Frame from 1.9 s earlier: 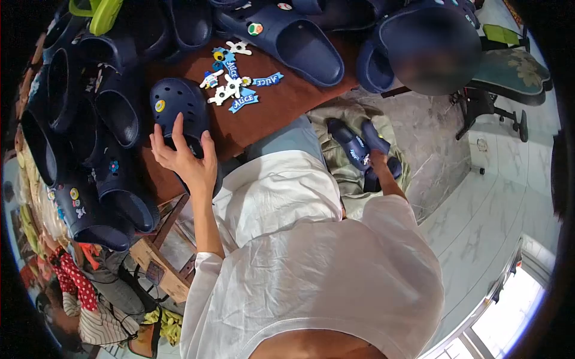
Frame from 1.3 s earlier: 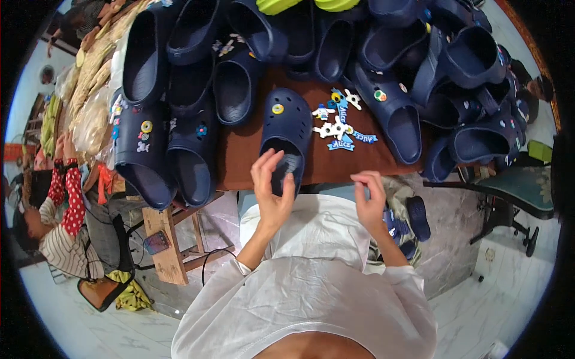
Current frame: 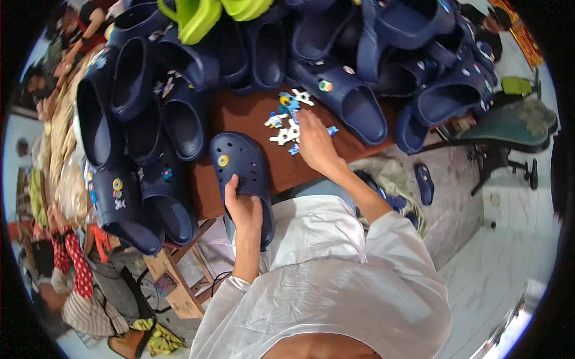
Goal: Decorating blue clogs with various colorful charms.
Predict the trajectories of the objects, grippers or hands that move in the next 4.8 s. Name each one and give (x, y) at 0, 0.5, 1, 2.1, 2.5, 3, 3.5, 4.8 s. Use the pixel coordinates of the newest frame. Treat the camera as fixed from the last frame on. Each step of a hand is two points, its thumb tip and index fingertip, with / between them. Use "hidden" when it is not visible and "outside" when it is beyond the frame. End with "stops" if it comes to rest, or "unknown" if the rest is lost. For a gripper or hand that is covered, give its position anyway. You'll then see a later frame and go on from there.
white bunny charm: (275, 119) (275, 119) (275, 119) (275, 159) (274, 171) (273, 171) stops
left hand: (233, 177)/(237, 163) (225, 175)/(233, 159) (233, 182)/(236, 163) (247, 171)/(254, 162) (243, 173)/(253, 167) (244, 177)/(255, 170) (241, 177)/(259, 173) (244, 179)/(246, 161)
right hand: (305, 131)/(301, 111) (304, 110)/(299, 96) (302, 111)/(297, 104) (274, 158)/(269, 152) (275, 169)/(276, 166) (273, 169)/(275, 165) (270, 171)/(273, 167) (297, 122)/(291, 114)

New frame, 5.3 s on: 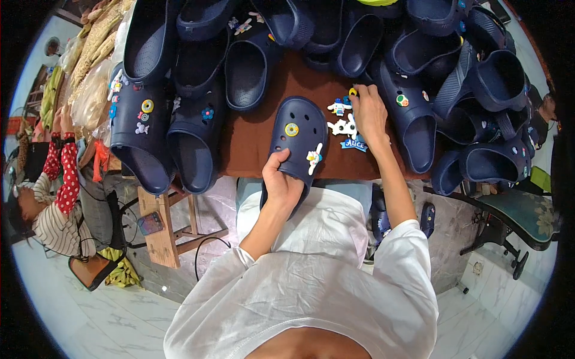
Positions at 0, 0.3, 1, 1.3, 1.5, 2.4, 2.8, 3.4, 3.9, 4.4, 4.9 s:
navy blue clog with yellow round charm: (293, 153) (294, 153) (297, 161) (298, 162) (298, 162) (296, 174) (298, 176) (298, 177) (297, 169) (295, 166) (297, 162)
white bunny charm: (314, 158) (316, 160) (323, 168) (325, 171) (324, 173) (323, 185) (326, 187) (327, 186) (319, 178) stops
yellow round charm: (353, 92) (351, 98) (329, 139) (330, 141) (332, 144) (332, 158) (336, 159) (337, 161) (331, 151) (329, 151) (329, 146)
left hand: (286, 151)/(294, 135) (289, 152)/(296, 136) (298, 157)/(309, 141) (302, 157)/(313, 144) (300, 158)/(311, 146) (303, 174)/(310, 163) (310, 180)/(316, 170) (313, 185)/(318, 176) (295, 160)/(308, 149) (301, 161)/(314, 149) (300, 159)/(311, 150)
right hand: (357, 96)/(358, 88) (355, 102)/(357, 97) (334, 141)/(331, 131) (332, 144)/(332, 134) (334, 147)/(334, 137) (333, 161)/(336, 158) (337, 160)/(340, 156) (338, 161)/(341, 157) (330, 157)/(335, 144) (337, 156)/(329, 145) (329, 157)/(333, 141)

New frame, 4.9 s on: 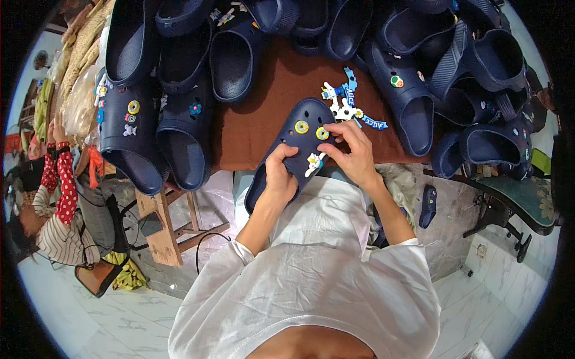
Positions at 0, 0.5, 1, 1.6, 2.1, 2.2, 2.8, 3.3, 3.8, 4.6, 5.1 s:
navy blue clog with yellow round charm: (291, 151) (291, 151) (295, 151) (294, 159) (299, 164) (299, 163) (300, 161) (296, 162) (286, 155) (292, 156) (298, 162)
white bunny charm: (314, 163) (315, 164) (319, 165) (327, 166) (323, 177) (321, 177) (324, 174) (321, 176) (306, 165) (315, 168) (324, 175)
yellow round charm: (323, 133) (323, 134) (334, 127) (339, 129) (332, 131) (332, 132) (340, 136) (343, 139) (367, 105) (359, 102) (359, 102)
white daisy charm: (358, 113) (358, 113) (358, 113) (358, 113) (358, 113) (358, 113) (358, 113) (358, 113) (358, 113) (355, 129) (335, 151)
left hand: (293, 148)/(305, 138) (293, 149)/(304, 138) (299, 155)/(309, 143) (313, 176)/(319, 174) (304, 162)/(316, 155) (301, 159)/(314, 148) (304, 164)/(314, 154) (304, 171)/(310, 163) (282, 159)/(287, 143) (291, 159)/(299, 146) (308, 171)/(316, 166)
right hand: (324, 144)/(326, 127) (324, 142)/(326, 130) (334, 132)/(336, 124) (338, 132)/(342, 126) (333, 136)/(335, 128) (334, 139)/(334, 128) (342, 141)/(341, 132) (346, 142)/(345, 134) (369, 110)/(372, 103) (355, 131)/(359, 129) (337, 150)/(340, 147)

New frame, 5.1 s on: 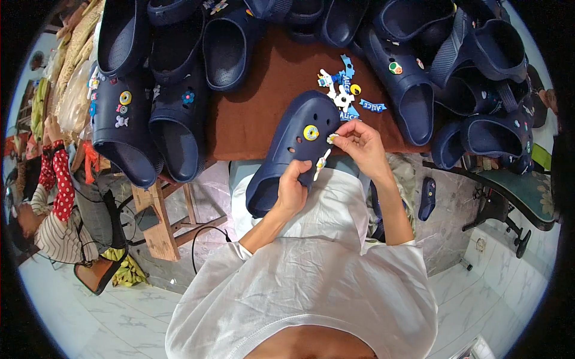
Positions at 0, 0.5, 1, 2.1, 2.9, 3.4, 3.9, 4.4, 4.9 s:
white bunny charm: (321, 164) (321, 164) (318, 164) (307, 164) (309, 163) (312, 165) (317, 165) (323, 167) (320, 174)
white daisy charm: (332, 139) (330, 138) (326, 137) (312, 135) (314, 135) (316, 136) (326, 137) (331, 140) (333, 149)
blue flower charm: hidden hidden hidden hidden (335, 80) (340, 82) (339, 112) (327, 127) (333, 136)
left hand: (304, 160)/(313, 155) (302, 166)/(313, 160) (298, 158)/(309, 151) (281, 156)/(288, 140) (283, 157)/(288, 142) (284, 153)/(291, 141) (293, 151)/(301, 141) (307, 160)/(310, 148) (307, 172)/(309, 169)
right hand: (334, 138)/(337, 135) (332, 137)/(338, 136) (325, 138)/(337, 119) (350, 118)/(362, 97) (359, 119)/(359, 114) (338, 87)/(342, 76) (346, 108)/(342, 105) (333, 126)/(332, 117) (335, 135)/(334, 110)

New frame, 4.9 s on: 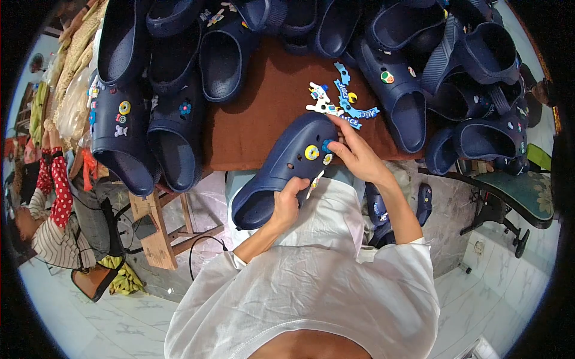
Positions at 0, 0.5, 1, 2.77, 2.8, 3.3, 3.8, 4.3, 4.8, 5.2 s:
navy blue clog with yellow round charm: (287, 169) (296, 167) (294, 169) (288, 171) (288, 170) (294, 166) (294, 167) (300, 163) (308, 162) (295, 143)
white bunny charm: (315, 183) (317, 181) (317, 183) (320, 184) (320, 184) (316, 188) (316, 189) (319, 186) (322, 185) (315, 169)
yellow round charm: (352, 97) (352, 97) (352, 98) (314, 159) (314, 159) (297, 164) (297, 165) (296, 163) (293, 163) (277, 152)
white daisy charm: (328, 159) (329, 154) (330, 159) hidden hidden hidden hidden (339, 167) (338, 164) (325, 143)
blue flower charm: (327, 146) (325, 140) (330, 146) hidden hidden hidden hidden (342, 157) (338, 153) hidden
left hand: (302, 181)/(305, 179) (285, 162)/(297, 154) (282, 163)/(295, 156) (299, 165)/(311, 159) (299, 165)/(311, 159) (300, 164)/(308, 164) (300, 165)/(304, 162) (298, 161)/(301, 156) (291, 158)/(301, 155) (275, 148)/(287, 144)
right hand: (329, 145)/(329, 121) (332, 137)/(332, 120) (362, 104)/(354, 89) (318, 170)/(318, 152) (318, 169)/(317, 153) (306, 172)/(303, 159) (320, 170)/(315, 157) (352, 146)/(351, 135) (345, 146)/(352, 125) (318, 130)/(327, 97)

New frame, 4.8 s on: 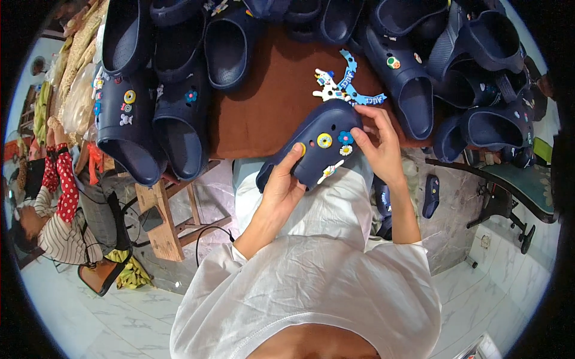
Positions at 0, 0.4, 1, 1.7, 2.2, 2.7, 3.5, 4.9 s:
navy blue clog with yellow round charm: (314, 147) (301, 128) (286, 117) (282, 116) (281, 109) (281, 109) (278, 119) (237, 121)
white bunny charm: (330, 171) (322, 154) (306, 127) (307, 121) (301, 122) (297, 110) (301, 111) (257, 124)
yellow round charm: (300, 149) (284, 138) (266, 116) (269, 110) (263, 109) (260, 96) (262, 97) (207, 127)
white daisy charm: (346, 150) (331, 128) hidden hidden hidden (304, 102) (308, 101) (250, 92)
blue flower charm: (345, 138) hidden hidden hidden (296, 87) (301, 85) (304, 86) (234, 80)
navy blue clog with green charm: (497, 127) (497, 127) (497, 127) (497, 127) (497, 127) (497, 127) (490, 126) (305, 122)
left hand: (298, 143)/(307, 141) (281, 133)/(293, 129) (258, 110)/(277, 105) (264, 103)/(280, 98) (255, 103)/(274, 98) (285, 106)/(287, 98) (291, 107)/(289, 100) (248, 139)/(233, 126)
right hand: (352, 131)/(358, 109) (325, 114)/(333, 81) (298, 86)/(303, 61) (303, 84)/(302, 64) (304, 88)/(306, 66) (349, 125)/(350, 113) (485, 131)/(494, 144) (316, 143)/(328, 123)

